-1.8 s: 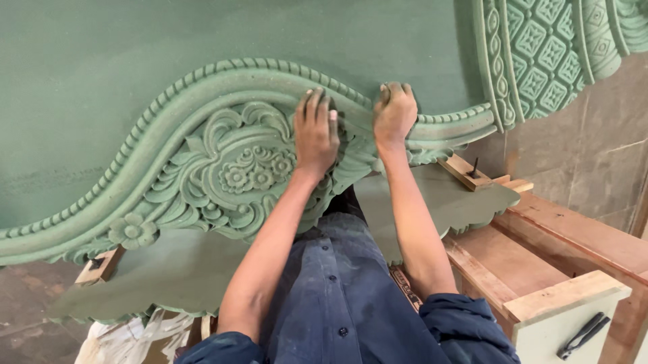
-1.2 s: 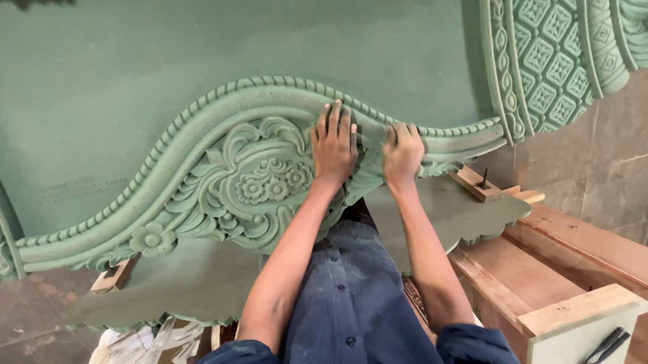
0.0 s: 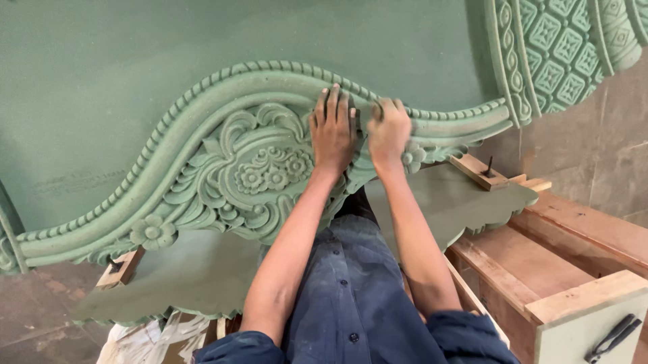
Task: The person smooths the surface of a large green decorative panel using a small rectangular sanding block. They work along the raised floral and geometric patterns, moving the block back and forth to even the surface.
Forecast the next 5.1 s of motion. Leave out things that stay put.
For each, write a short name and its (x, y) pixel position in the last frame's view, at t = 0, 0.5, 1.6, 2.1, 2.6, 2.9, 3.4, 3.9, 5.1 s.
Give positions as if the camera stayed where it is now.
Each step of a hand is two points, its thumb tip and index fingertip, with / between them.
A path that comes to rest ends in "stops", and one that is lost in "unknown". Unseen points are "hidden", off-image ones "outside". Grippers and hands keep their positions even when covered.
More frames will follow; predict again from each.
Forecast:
small folded dark sandpaper pad: (377, 108) (379, 79) (368, 78) (371, 112) (368, 102) (369, 95) (364, 88) (365, 64) (360, 92)
left hand: (352, 112)/(344, 94) (352, 111)/(343, 93) (350, 110)/(343, 92) (349, 108)/(341, 90) (347, 107)/(339, 89) (347, 108)/(340, 90) (342, 104)/(338, 88) (340, 101)/(337, 86) (328, 89)/(321, 65)
right hand: (378, 109)/(380, 107) (378, 84)/(380, 89) (371, 78)/(373, 81) (371, 114)/(373, 113) (368, 93)/(370, 90) (371, 97)/(371, 96) (361, 82)/(364, 84) (364, 71)/(368, 77) (360, 103)/(360, 92)

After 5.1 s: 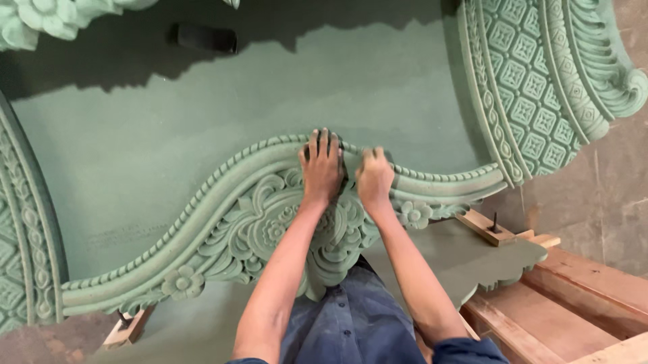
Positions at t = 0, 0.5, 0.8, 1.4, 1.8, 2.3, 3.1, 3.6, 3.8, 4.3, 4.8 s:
small folded dark sandpaper pad: (366, 155) (351, 140) (356, 157) (353, 159) (344, 146) (357, 168) (337, 138) (345, 158) (340, 157) (330, 132) (324, 141)
left hand: (339, 153)/(332, 135) (336, 153)/(330, 135) (336, 155)/(330, 137) (334, 156)/(328, 137) (332, 158)/(327, 135) (326, 152)/(321, 134) (310, 153)/(302, 134) stops
right hand: (366, 164)/(366, 155) (353, 153)/(355, 146) (357, 161)/(356, 156) (349, 148)/(351, 150) (344, 142)/(345, 141) (353, 164)/(356, 163) (339, 140)/(342, 144) (342, 168)/(342, 158) (337, 151)/(341, 151) (332, 141)/(331, 140) (324, 139)/(327, 142)

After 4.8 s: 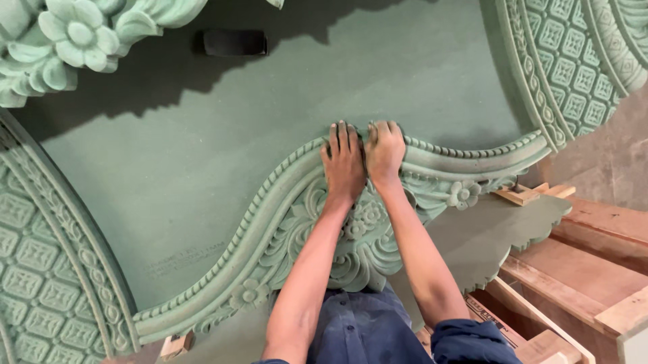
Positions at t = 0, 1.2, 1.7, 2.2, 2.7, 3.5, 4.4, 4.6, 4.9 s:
small folded dark sandpaper pad: (372, 130) (366, 133) (356, 123) (361, 146) (345, 118) (333, 118) (319, 112) (324, 131) (317, 123)
left hand: (360, 148)/(349, 127) (352, 145)/(344, 125) (351, 146)/(344, 128) (321, 160)/(322, 133) (325, 162)/(323, 134) (325, 158)/(321, 132) (320, 147)/(310, 124) (313, 143)/(301, 124) (279, 161)/(271, 144)
right hand: (372, 129)/(375, 131) (366, 133)/(366, 132) (362, 129)/(364, 131) (360, 141)/(355, 133) (350, 130)/(351, 129) (337, 129)/(335, 124) (329, 126)/(324, 120) (325, 127)/(322, 124) (317, 126)/(319, 125)

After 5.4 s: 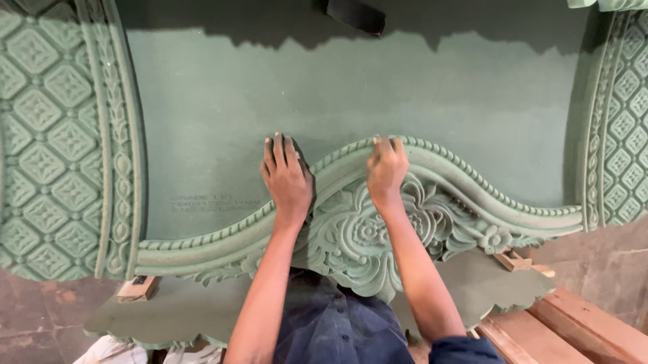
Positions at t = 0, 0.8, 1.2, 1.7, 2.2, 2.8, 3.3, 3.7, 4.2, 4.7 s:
small folded dark sandpaper pad: (377, 143) (372, 150) (376, 177) (352, 166) (353, 146) (346, 139) (319, 163) (342, 165) (337, 145) (345, 189)
left hand: (295, 154)/(285, 135) (300, 157)/(287, 134) (304, 154)/(295, 135) (361, 169)/(350, 163) (354, 149)/(349, 151) (347, 150)/(344, 137) (326, 171)/(322, 163) (343, 171)/(339, 162) (340, 161)/(336, 150) (345, 171)/(343, 169)
right hand: (377, 132)/(378, 128) (371, 146)/(367, 134) (373, 170)/(374, 169) (365, 171)/(364, 166) (400, 134)/(402, 135) (389, 129)/(391, 128) (384, 133)/(387, 132) (379, 134)/(383, 133) stops

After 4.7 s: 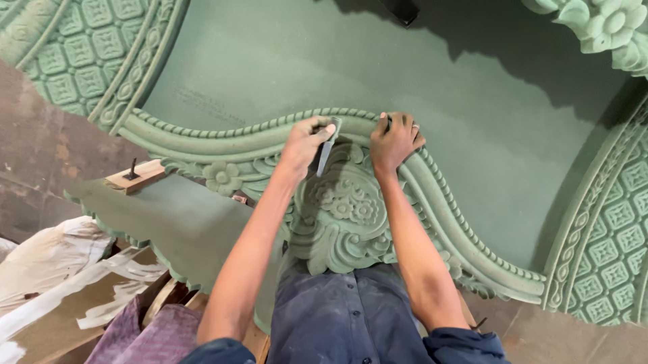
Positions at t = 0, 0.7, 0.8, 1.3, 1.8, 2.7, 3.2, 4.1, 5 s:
small folded dark sandpaper pad: (327, 147) (348, 175) (356, 177) (350, 137) (338, 114) (331, 116) (331, 113) (326, 104) (317, 112)
left hand: (334, 129)/(334, 128) (326, 177)/(319, 145) (328, 184)/(328, 159) (300, 149)/(297, 129) (297, 116)/(291, 88) (303, 115)/(296, 86) (303, 113)/(297, 87) (299, 111)/(297, 86) (301, 108)/(300, 86)
right hand: (384, 116)/(388, 117) (366, 185)/(369, 174) (353, 184)/(358, 175) (342, 131)/(350, 130) (339, 106)/(346, 99) (335, 104)/(333, 103) (329, 115)/(331, 109) (323, 114)/(325, 108) (317, 115)/(318, 106)

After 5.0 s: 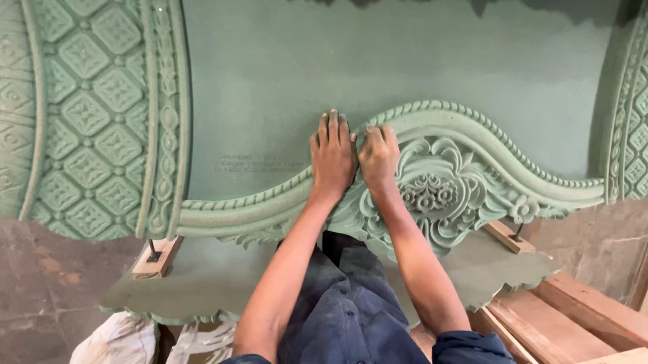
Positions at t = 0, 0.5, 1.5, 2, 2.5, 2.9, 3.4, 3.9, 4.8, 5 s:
small folded dark sandpaper pad: (369, 132) (383, 149) (380, 147) (375, 116) (375, 120) (377, 115) (374, 114) (371, 133) (370, 152) (364, 139)
left hand: (353, 136)/(341, 116) (348, 166)/(339, 164) (352, 156)/(344, 156) (354, 150)/(346, 151) (355, 151)/(347, 151) (355, 146)/(347, 147) (358, 152)/(348, 153) (353, 146)/(345, 148) (343, 152)/(338, 152) (338, 158)/(337, 153)
right hand: (369, 135)/(368, 127) (384, 136)/(384, 128) (380, 138)/(376, 127) (374, 130)/(375, 121) (374, 124)/(374, 115) (375, 129)/(376, 116) (377, 124)/(377, 117) (370, 135)/(367, 122) (365, 150)/(373, 146) (362, 136)/(368, 134)

